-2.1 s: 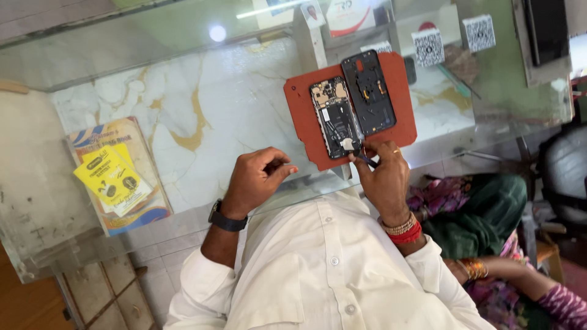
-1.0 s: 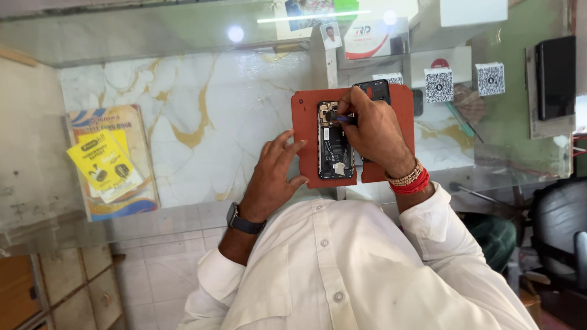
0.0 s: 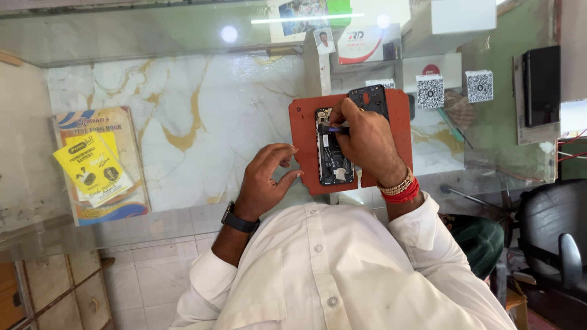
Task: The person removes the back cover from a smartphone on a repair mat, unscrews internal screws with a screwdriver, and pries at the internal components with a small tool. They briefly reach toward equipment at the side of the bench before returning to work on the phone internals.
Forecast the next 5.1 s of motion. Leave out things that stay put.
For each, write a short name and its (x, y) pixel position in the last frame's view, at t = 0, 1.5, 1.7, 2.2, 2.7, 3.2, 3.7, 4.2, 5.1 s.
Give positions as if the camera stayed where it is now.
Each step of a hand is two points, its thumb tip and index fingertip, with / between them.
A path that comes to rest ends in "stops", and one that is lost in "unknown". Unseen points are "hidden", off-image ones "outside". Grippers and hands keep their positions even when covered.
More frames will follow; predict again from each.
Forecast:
small blue and black screwdriver: (334, 129) (344, 118) (380, 124) (340, 186) (336, 190) stops
left hand: (300, 173)/(295, 149) (299, 171)/(293, 151) (308, 166)/(304, 151) (323, 152)/(318, 129) (324, 148)/(317, 130) stops
right hand: (339, 130)/(337, 116) (345, 121)/(342, 110) (362, 127)/(363, 116) (336, 186)/(335, 172) stops

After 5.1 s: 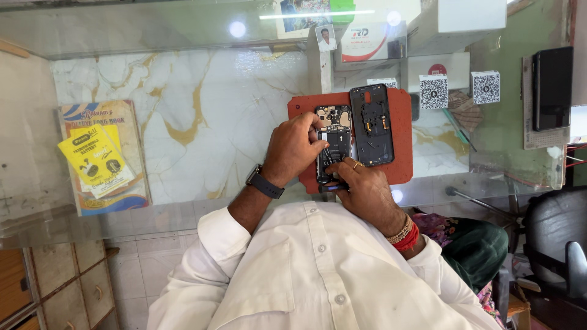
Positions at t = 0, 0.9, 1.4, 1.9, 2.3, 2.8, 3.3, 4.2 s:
small blue and black screwdriver: (332, 188) (352, 128) (352, 121) (354, 113) (388, 117) (359, 119) (361, 109) (364, 103)
left hand: (325, 144)/(319, 127) (322, 166)/(323, 151) (328, 159)/(324, 130) (335, 156)/(331, 125) (349, 171)/(351, 157) (342, 178)/(347, 163) (338, 178)/(347, 161) (337, 181)/(349, 167)
right hand: (339, 187)/(331, 171) (357, 129)/(358, 114) (353, 123)/(356, 112) (353, 120)/(357, 113) (372, 123)/(381, 112) (360, 120)/(364, 108) (362, 114)/(365, 108) (360, 107)/(362, 99)

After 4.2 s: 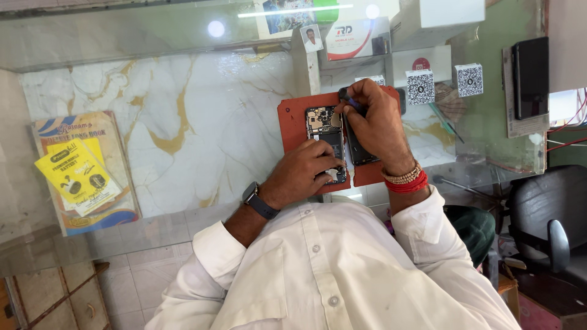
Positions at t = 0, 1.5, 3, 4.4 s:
small blue and black screwdriver: (352, 102) (423, 120) (342, 98) (377, 96)
left hand: (330, 181)/(341, 167) (277, 164)/(271, 154) (316, 156)/(309, 103) (317, 157)/(309, 101)
right hand: (349, 106)/(350, 98) (401, 123)/(405, 113) (337, 107)/(345, 104) (364, 101)/(367, 97)

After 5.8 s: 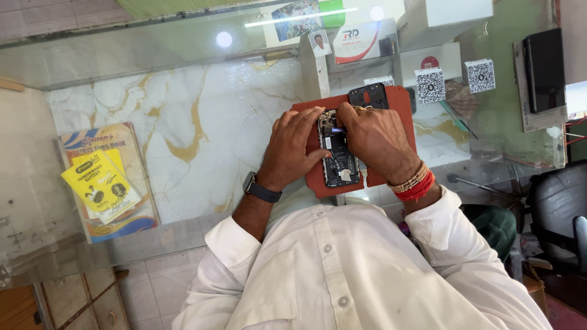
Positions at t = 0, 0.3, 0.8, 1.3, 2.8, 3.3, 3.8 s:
small blue and black screwdriver: (338, 130) (337, 122) (409, 96) (364, 148) (348, 141) hidden hidden
left hand: (328, 156)/(321, 107) (328, 156)/(321, 107) (328, 153)/(323, 125) (314, 154)/(310, 137) (293, 138)/(286, 127) (477, 176)/(471, 170) (449, 165)/(443, 159)
right hand: (344, 122)/(345, 120) (345, 117)/(344, 113) (407, 109)/(409, 94) (360, 159)/(369, 147) (547, 180)/(539, 178) outside outside

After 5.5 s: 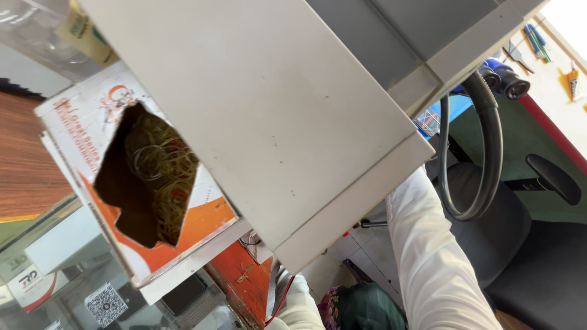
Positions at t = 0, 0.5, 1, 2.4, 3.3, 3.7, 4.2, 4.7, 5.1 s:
right hand: (363, 65)/(371, 61) (376, 75)/(380, 74) (350, 118)/(351, 117) outside outside outside outside outside outside

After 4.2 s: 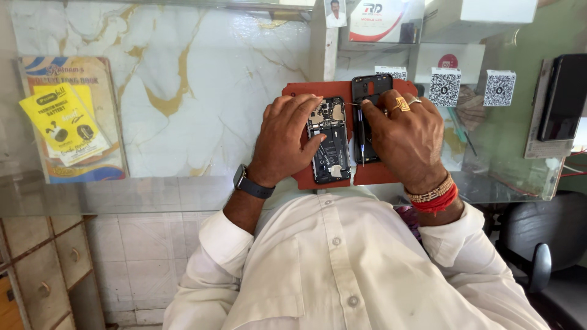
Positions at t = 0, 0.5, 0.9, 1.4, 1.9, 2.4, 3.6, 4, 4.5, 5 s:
opened smartphone with exposed internals: (329, 139) (329, 140) (328, 140) (324, 144) (320, 146) (321, 147) (317, 137) stops
thin metal pry tool: (376, 107) (382, 148) (355, 193) (358, 190) (359, 189) (357, 194) (368, 162) (364, 155) (358, 153) (327, 180)
left hand: (321, 139)/(319, 98) (316, 130)/(319, 96) (307, 128)/(320, 93) (303, 125)/(311, 96) (305, 106)/(308, 81) (306, 100)/(308, 72) (315, 103)/(312, 89) (314, 108)/(310, 96) (314, 109)/(310, 95) (320, 110)/(318, 97)
right hand: (374, 112)/(365, 99) (384, 157)/(377, 139) (348, 182)/(347, 173) (337, 177)/(351, 169) (333, 181)/(349, 176) (332, 187)/(347, 192) (348, 142)/(349, 133) (345, 132)/(345, 130) (342, 130)/(344, 130) (332, 139)/(331, 126)

